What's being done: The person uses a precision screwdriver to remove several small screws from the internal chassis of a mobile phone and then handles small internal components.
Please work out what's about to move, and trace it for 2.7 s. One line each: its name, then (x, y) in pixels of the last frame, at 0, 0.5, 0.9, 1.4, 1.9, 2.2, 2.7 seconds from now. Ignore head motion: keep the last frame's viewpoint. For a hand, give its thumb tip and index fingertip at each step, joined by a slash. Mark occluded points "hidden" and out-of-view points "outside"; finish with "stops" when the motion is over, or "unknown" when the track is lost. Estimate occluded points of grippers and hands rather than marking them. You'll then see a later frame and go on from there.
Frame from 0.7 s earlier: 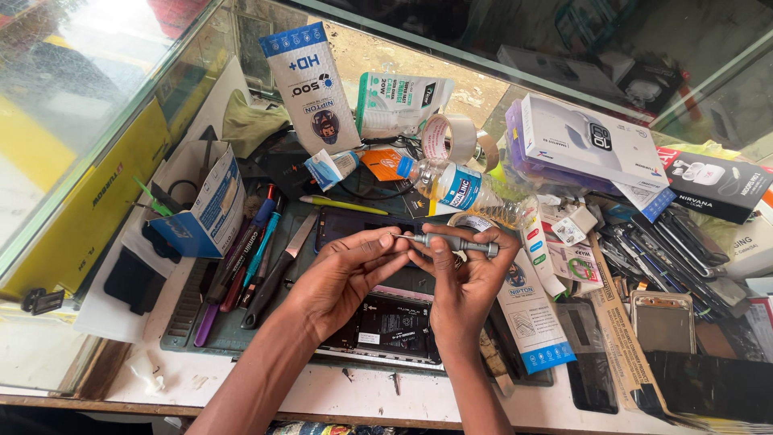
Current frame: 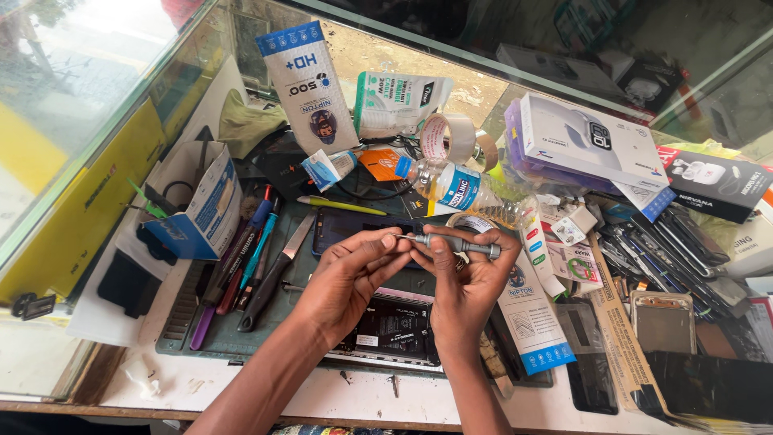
silver precision screwdriver: (452, 243) (443, 246) (361, 287) (349, 308) (345, 312) (341, 315) hidden
left hand: (383, 239)/(399, 233) (343, 225)/(336, 204) (270, 368)/(275, 333) (285, 371)/(288, 338) stops
right hand: (437, 239)/(473, 232) (432, 241)/(469, 225) (350, 289)/(383, 257) (332, 306)/(365, 276) (329, 312)/(360, 282) (321, 318)/(353, 289) (276, 327)/(258, 285)

